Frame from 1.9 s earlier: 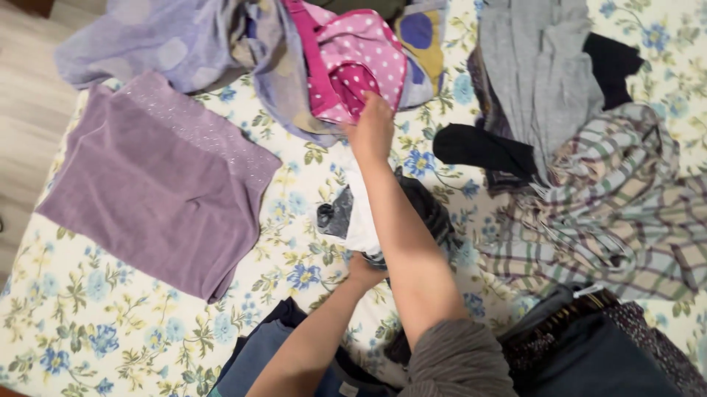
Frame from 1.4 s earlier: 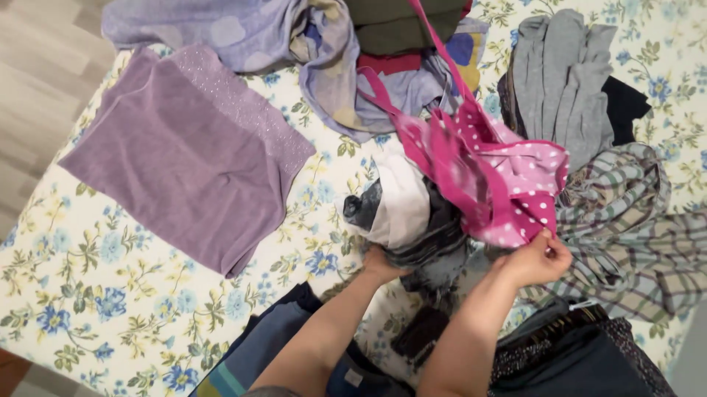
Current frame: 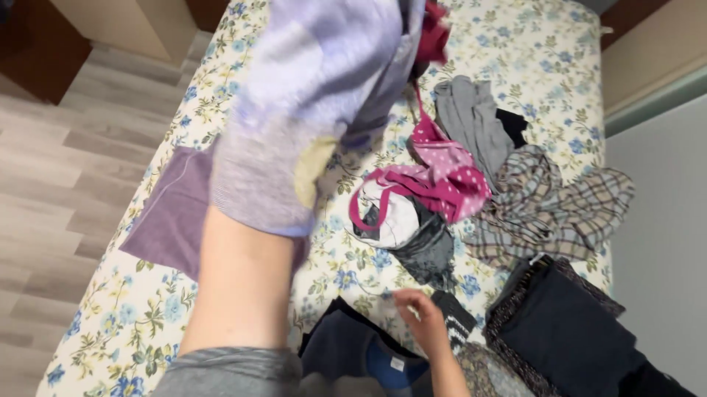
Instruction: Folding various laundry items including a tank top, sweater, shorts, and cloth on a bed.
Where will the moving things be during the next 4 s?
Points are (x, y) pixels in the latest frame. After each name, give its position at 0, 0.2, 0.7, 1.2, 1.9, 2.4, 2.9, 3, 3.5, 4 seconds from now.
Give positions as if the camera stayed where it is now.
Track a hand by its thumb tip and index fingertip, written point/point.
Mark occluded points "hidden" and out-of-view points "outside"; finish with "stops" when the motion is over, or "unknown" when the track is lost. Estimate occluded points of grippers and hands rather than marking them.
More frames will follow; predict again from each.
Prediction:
lavender polka-dot towel: (315, 99) (282, 113) (298, 254) (343, 322) (284, 328) (267, 328) (272, 364) (281, 341) (284, 304) (285, 286)
left hand: (276, 235)/(297, 232) (227, 257)/(257, 246) (62, 383)/(121, 336) (116, 390)/(150, 353) outside/(206, 390) outside outside outside/(117, 385) (248, 352)/(249, 341) (170, 310)/(160, 309)
right hand: (398, 312)/(397, 301) (390, 310)/(386, 292) (381, 289)/(370, 268) (465, 386)/(460, 350) outside (441, 370)/(435, 340) (465, 396)/(488, 384) (381, 381)/(369, 365) (297, 350)/(297, 343) (278, 326)/(289, 318)

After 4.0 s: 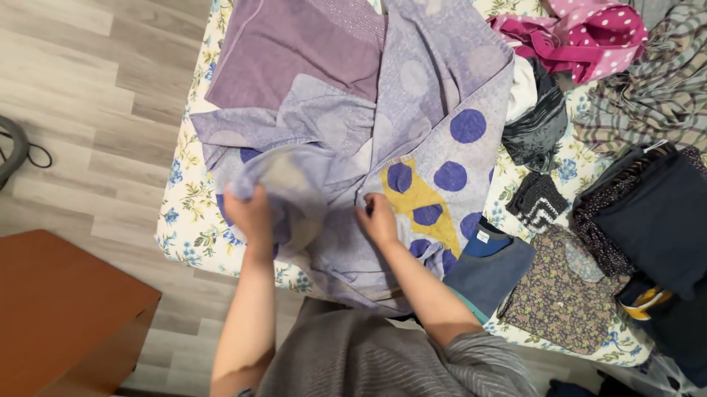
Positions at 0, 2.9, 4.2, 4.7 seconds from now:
lavender polka-dot towel: (370, 165) (385, 316) (372, 108) (362, 122)
left hand: (266, 182)/(256, 181) outside (244, 31)/(219, 11) (247, 195)/(242, 198)
right hand: (361, 205)/(371, 198) outside (520, 55)/(545, 45) (468, 196)/(466, 197)

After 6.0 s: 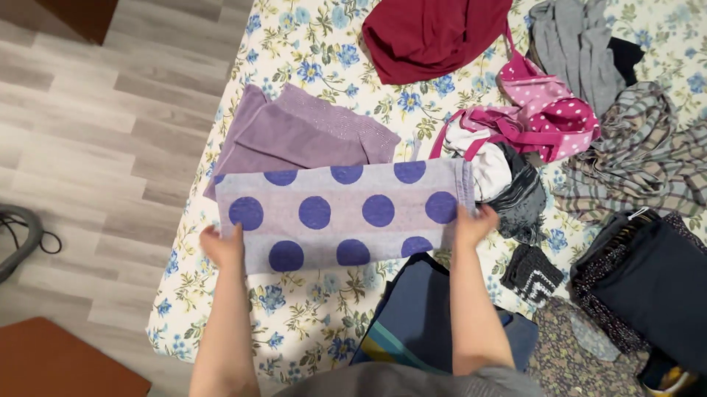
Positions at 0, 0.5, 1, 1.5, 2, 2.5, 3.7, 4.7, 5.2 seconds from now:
lavender polka-dot towel: (345, 215) (298, 216) (250, 207) (255, 208) (242, 205) (204, 203) (456, 227) (433, 234) (433, 234)
mauve towel with sparkly border: (304, 135) (304, 135) (304, 135) (304, 135) (304, 135) (304, 135) (304, 135) (323, 173) (317, 248)
left hand: (239, 226)/(211, 229) (233, 260)/(230, 253) (203, 248)/(215, 245) (236, 222)/(223, 214) (253, 202)/(271, 192) (212, 221)/(215, 214) (431, 225)/(419, 215) (247, 197)/(235, 179) (262, 281)/(256, 270)
right hand: (459, 204)/(474, 204) (360, 205)/(383, 190) (247, 250)/(244, 231) (318, 215)/(335, 203) (285, 215)/(303, 192) (224, 244)/(213, 222) (456, 246)/(465, 247) (372, 254)/(387, 251) (376, 352)/(381, 352)

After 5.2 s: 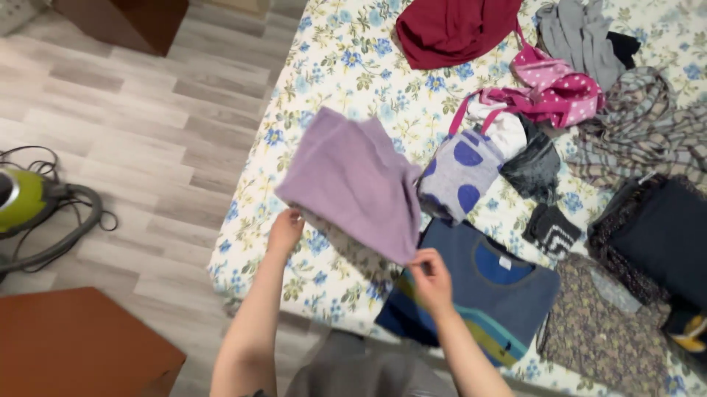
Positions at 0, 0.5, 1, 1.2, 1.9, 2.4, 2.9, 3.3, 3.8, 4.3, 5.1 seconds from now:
mauve towel with sparkly border: (353, 185) (357, 258) (359, 143) (291, 91) (190, 112) (248, 115) (309, 91) (296, 84) (320, 131) (328, 200) (331, 194)
left hand: (303, 218)/(298, 209) (314, 260)/(296, 243) (264, 84)/(265, 83) (226, 15)/outside outside (112, 18)/outside (172, 14)/outside (168, 6)/outside (226, 179)/(234, 169) (250, 247)/(245, 235) (288, 147)/(271, 138)
right hand: (410, 261)/(414, 260) (413, 325)/(419, 318) (534, 172)/(541, 156) (534, 98)/(539, 90) (352, 135)/(330, 143) (450, 98)/(453, 104) (497, 63)/(515, 37) (467, 76)/(472, 42) (428, 217)/(427, 204) (394, 262)/(403, 259) (396, 165)/(407, 169)

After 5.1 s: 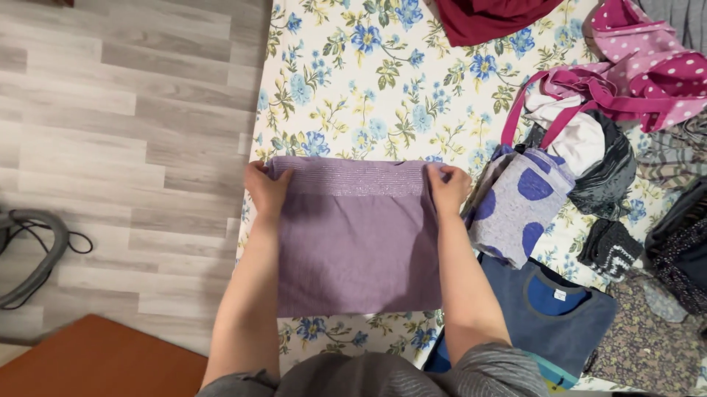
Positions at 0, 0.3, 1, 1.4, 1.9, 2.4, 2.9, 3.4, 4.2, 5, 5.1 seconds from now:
mauve towel with sparkly border: (356, 237) (352, 233) (358, 226) (355, 220) (358, 227) (395, 222) (415, 214) (421, 229) (392, 236) (487, 234) (550, 223)
left hand: (287, 168)/(261, 162) (292, 165)/(280, 160) (279, 217)/(289, 211) (272, 244)/(276, 233) (320, 222)/(301, 193) (356, 243)/(345, 205) (440, 226)/(436, 211) (390, 217)/(407, 201) (368, 250)/(363, 224) (484, 193)/(460, 164) (565, 182)/(527, 137)
right hand: (430, 168)/(445, 169) (411, 171)/(428, 163) (450, 232)/(444, 227) (427, 268)/(424, 253) (390, 236)/(413, 206) (371, 238)/(379, 212) (436, 259)/(432, 257) (432, 244)/(458, 226) (415, 253)/(418, 243) (497, 259)/(493, 243) (535, 253)/(540, 237)

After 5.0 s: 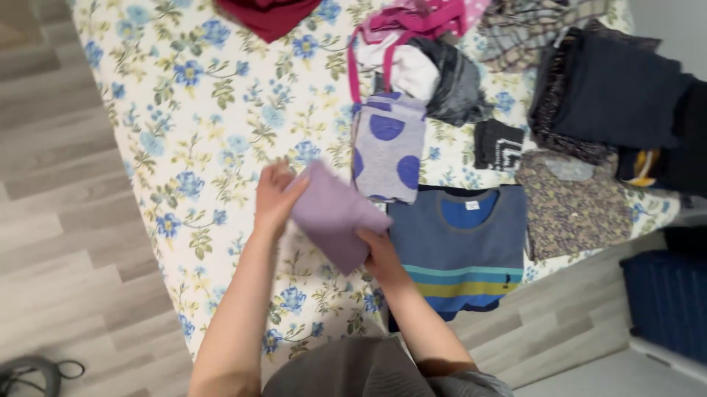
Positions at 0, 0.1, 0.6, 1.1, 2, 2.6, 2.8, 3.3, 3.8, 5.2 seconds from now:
mauve towel with sparkly border: (337, 215) (377, 182) (402, 142) (396, 144) stops
dark red garment: (268, 15) (268, 15) (268, 15) (268, 15) (268, 15) (268, 15) outside (286, 163) (253, 207) (240, 47)
left hand: (308, 184)/(284, 167) (356, 146)/(316, 121) (388, 134)/(372, 123) (390, 144)/(369, 121) (379, 169)/(374, 164) outside outside (230, 253)/(228, 246) (215, 306)/(172, 309) unknown
right hand: (358, 231)/(356, 217) (385, 211)/(389, 193) (398, 179)/(407, 164) (394, 196)/(393, 197) (373, 125)/(396, 98) (364, 134)/(395, 101) (365, 135)/(398, 102) (361, 157)/(381, 131) (305, 229)/(332, 200) outside

